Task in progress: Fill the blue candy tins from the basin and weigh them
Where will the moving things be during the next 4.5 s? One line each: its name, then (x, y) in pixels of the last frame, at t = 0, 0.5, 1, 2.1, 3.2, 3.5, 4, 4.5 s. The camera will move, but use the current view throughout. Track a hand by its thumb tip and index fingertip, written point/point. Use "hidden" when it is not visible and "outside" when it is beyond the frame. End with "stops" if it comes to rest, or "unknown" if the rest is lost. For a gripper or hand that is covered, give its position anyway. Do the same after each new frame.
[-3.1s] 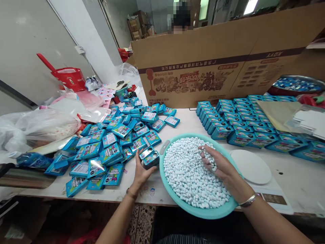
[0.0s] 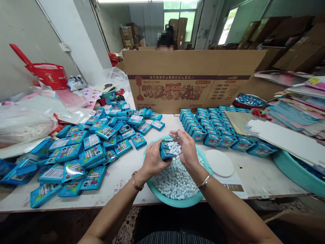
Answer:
blue candy tin: (168, 145) (169, 148) (151, 149) (170, 150) (162, 150) (161, 151) (165, 150) (169, 151)
blue candy tin: (169, 154) (171, 157) (153, 160) (171, 160) (162, 161) (160, 162) (162, 160) (171, 161)
left hand: (170, 160)/(165, 142) (171, 163)/(167, 144) (159, 163)/(145, 144) (174, 162)/(167, 144) (169, 167)/(160, 145) (165, 170)/(157, 146) (165, 168)/(163, 144) (171, 165)/(167, 146)
right hand: (177, 131)/(174, 135) (180, 128)/(176, 132) (170, 172)/(166, 165) (183, 132)/(184, 133) (184, 151)/(182, 151) (170, 179)/(170, 164) (182, 148)/(181, 152) (190, 132)/(187, 136)

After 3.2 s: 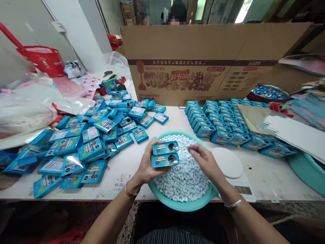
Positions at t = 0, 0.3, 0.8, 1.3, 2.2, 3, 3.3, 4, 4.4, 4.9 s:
blue candy tin: (166, 148) (163, 149) (168, 148) (173, 149) (168, 142) (239, 142) (236, 151) (241, 155) stops
blue candy tin: (165, 161) (162, 161) (164, 160) (174, 160) (167, 153) (237, 154) (232, 159) (227, 158) (220, 137) (179, 133)
left hand: (172, 169)/(163, 143) (168, 171)/(160, 143) (168, 169)/(167, 142) (175, 164)/(170, 143) (173, 160)/(166, 139) (246, 163)/(238, 137) (232, 165)/(238, 147) (224, 164)/(234, 153) (224, 145)/(224, 131) (184, 137)/(178, 126)
right hand: (190, 150)/(188, 149) (173, 177)/(173, 161) (188, 146)/(186, 149) (199, 129)/(195, 134) (196, 138)/(193, 143) (176, 177)/(177, 158) (177, 177)/(178, 157) (174, 173)/(176, 153) (179, 168)/(176, 162) (187, 152)/(185, 151)

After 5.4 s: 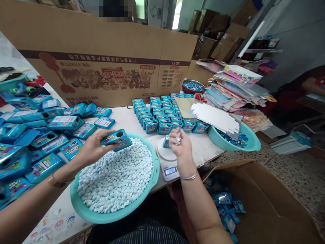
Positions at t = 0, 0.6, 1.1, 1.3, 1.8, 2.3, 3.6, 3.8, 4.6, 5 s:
blue candy tin: (117, 140) (116, 146) (120, 145) (122, 146) (127, 148) (128, 150) (129, 152) stops
left hand: (120, 143)/(118, 134) (119, 150)/(119, 141) (121, 148)/(120, 140) (124, 149)/(122, 139) (129, 151)/(128, 142) (132, 154)/(130, 140) (130, 159)/(125, 133) (132, 152)/(125, 123) (168, 143)/(170, 131) (168, 147)/(169, 136)
right hand: (177, 130)/(178, 131) (190, 119)/(186, 126) (194, 122)/(193, 126) (196, 121)/(195, 127) (191, 120)/(188, 128) (191, 122)/(189, 128) (186, 124)/(185, 126) (202, 123)/(202, 126) (191, 130)/(188, 128) (179, 142)/(168, 138)

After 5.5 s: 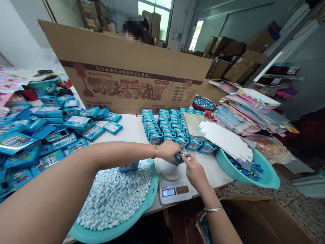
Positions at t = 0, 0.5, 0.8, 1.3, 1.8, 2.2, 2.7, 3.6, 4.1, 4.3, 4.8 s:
blue candy tin: (179, 157) (156, 127) (130, 113) (137, 115) stops
blue candy tin: (129, 167) (129, 167) (129, 167) (129, 167) (130, 161) (166, 150) (173, 159) stops
left hand: (175, 159)/(176, 155) (151, 128)/(151, 125) (131, 114)/(128, 112) (138, 114)/(137, 109) (126, 169)/(133, 159) (163, 153)/(166, 143) (172, 162)/(178, 144) (102, 154)/(100, 138) (153, 157)/(152, 142) (165, 159)/(164, 144) (171, 161)/(172, 146)
right hand: (189, 164)/(179, 154) (172, 136)/(161, 128) (147, 162)/(137, 156) (139, 172)/(141, 153) (124, 193)/(135, 168) (113, 189)/(121, 175) (114, 168)/(114, 166) (139, 154)/(135, 156) (197, 136)/(192, 141) (194, 135)/(189, 141) (197, 139)/(194, 142)

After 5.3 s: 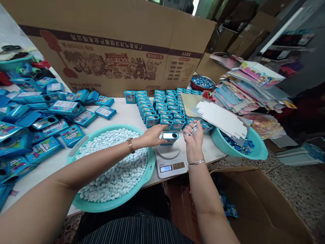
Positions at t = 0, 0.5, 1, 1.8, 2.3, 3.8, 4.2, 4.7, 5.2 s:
blue candy tin: (169, 138) (170, 138) (171, 138) (171, 137) (171, 138) (171, 138) (172, 138) (131, 104) (127, 100)
left hand: (167, 142)/(168, 128) (168, 144)/(169, 131) (169, 144)/(170, 131) (169, 144)/(171, 130) (169, 144)/(171, 130) (168, 140)/(170, 134) (168, 141)/(170, 136) (132, 104)/(132, 99) (128, 99)/(126, 96)
right hand: (198, 119)/(195, 123) (191, 114)/(185, 121) (194, 117)/(191, 122) (197, 114)/(190, 121) (193, 114)/(188, 121) (195, 116)/(189, 123) (192, 117)/(188, 122) (199, 123)/(199, 130) (192, 130)/(193, 138)

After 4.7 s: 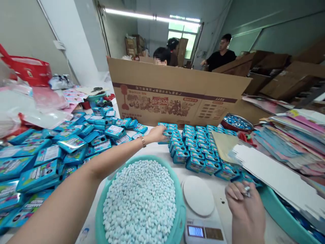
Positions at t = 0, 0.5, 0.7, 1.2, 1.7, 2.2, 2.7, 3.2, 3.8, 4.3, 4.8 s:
blue candy tin: (166, 137) (160, 130) stops
blue candy tin: (138, 137) (138, 137) (138, 137) (138, 137) (138, 137) (143, 144) (116, 161) (90, 181) (93, 190) stops
blue candy tin: (112, 158) (112, 158) (112, 158) (112, 158) (112, 158) (112, 158) (112, 158) (112, 158) (112, 158) (107, 155) (104, 157)
left hand: (166, 137)/(167, 133) (160, 130)/(159, 127) (157, 127)/(155, 125) (165, 128)/(163, 125) (138, 137)/(137, 134) (146, 150)/(142, 135) (115, 165)/(116, 147) (87, 190)/(92, 163) (101, 166)/(102, 153) (105, 166)/(115, 145) (106, 165)/(108, 143)
right hand: (247, 179)/(246, 187) (235, 184)/(236, 195) (228, 182)/(228, 191) (222, 179)/(219, 188) (146, 188)/(146, 172) (143, 192)/(146, 179) (143, 185)/(145, 182) unknown

